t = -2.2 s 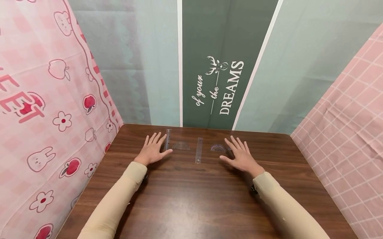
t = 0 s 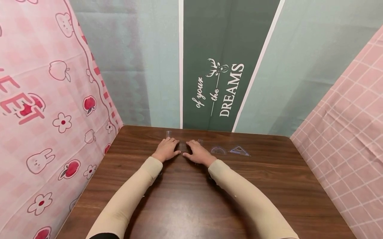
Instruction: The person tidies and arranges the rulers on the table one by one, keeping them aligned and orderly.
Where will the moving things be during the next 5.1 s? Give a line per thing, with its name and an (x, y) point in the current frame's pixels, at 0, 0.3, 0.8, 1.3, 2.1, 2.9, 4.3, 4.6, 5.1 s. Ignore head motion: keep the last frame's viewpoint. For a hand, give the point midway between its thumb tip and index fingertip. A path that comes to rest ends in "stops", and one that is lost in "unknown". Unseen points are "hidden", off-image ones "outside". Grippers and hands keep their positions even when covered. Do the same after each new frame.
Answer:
clear protractor: (183, 147) (183, 147) (183, 148) (183, 149) (183, 150) (183, 155) (178, 174) (176, 178) (172, 185)
left hand: (183, 147) (183, 147) (183, 149) (183, 149) (183, 152) (183, 157) (176, 175) (174, 179) (170, 187)
right hand: (187, 149) (188, 150) (188, 151) (189, 151) (188, 153) (189, 159) (187, 179) (185, 183) (181, 191)

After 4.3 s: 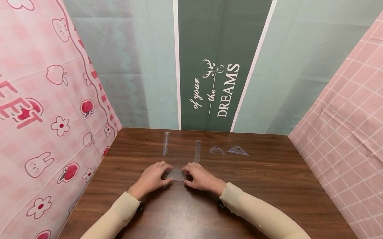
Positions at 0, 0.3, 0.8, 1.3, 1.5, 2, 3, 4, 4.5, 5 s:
clear protractor: (176, 175) (174, 179) (171, 186) (169, 189) (168, 190) (167, 190) (168, 191) stops
left hand: (175, 176) (173, 180) (169, 188) (167, 191) (166, 192) (166, 192) (166, 192) (179, 173) (190, 166) (201, 159)
right hand: (186, 179) (184, 183) (180, 191) (178, 194) (176, 194) (176, 194) (176, 194) (189, 181) (201, 172) (213, 163)

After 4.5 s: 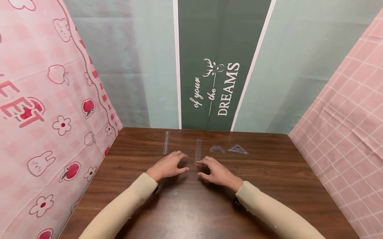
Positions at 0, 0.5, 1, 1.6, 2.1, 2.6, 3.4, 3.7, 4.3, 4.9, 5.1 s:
left hand: (191, 165) (201, 158) (209, 153) (217, 151) stops
right hand: (201, 171) (213, 161) (219, 155) (223, 151) stops

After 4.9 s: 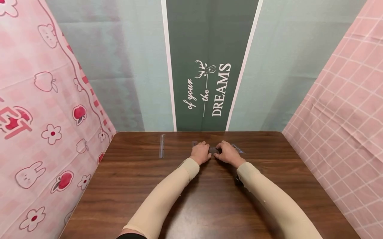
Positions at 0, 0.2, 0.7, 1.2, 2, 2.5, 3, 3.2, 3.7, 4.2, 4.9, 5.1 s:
purple-tinted protractor: (213, 150) (213, 150) (211, 150) (207, 152) (197, 157) (194, 161) (192, 164) (191, 167) (190, 175) (188, 181) (188, 189) (187, 190)
left hand: (213, 153) (214, 152) (213, 150) (210, 153) (200, 158) (195, 161) (193, 165) (192, 168) (190, 176) (188, 182) (187, 191) (187, 192)
right hand: (220, 153) (219, 153) (218, 152) (215, 154) (206, 160) (202, 163) (200, 167) (199, 170) (197, 178) (196, 185) (196, 193) (196, 194)

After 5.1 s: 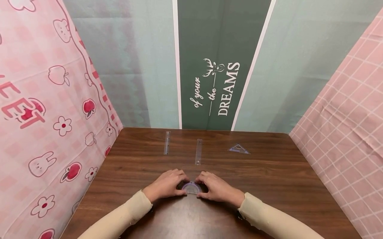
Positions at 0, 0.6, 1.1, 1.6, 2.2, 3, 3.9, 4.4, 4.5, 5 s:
left hand: (191, 189) (191, 191) (191, 190) (191, 190) (191, 189) (185, 169) (175, 147) (172, 141) (172, 140) (170, 136)
right hand: (200, 192) (199, 192) (199, 193) (199, 192) (199, 192) (191, 180) (178, 162) (174, 156) stops

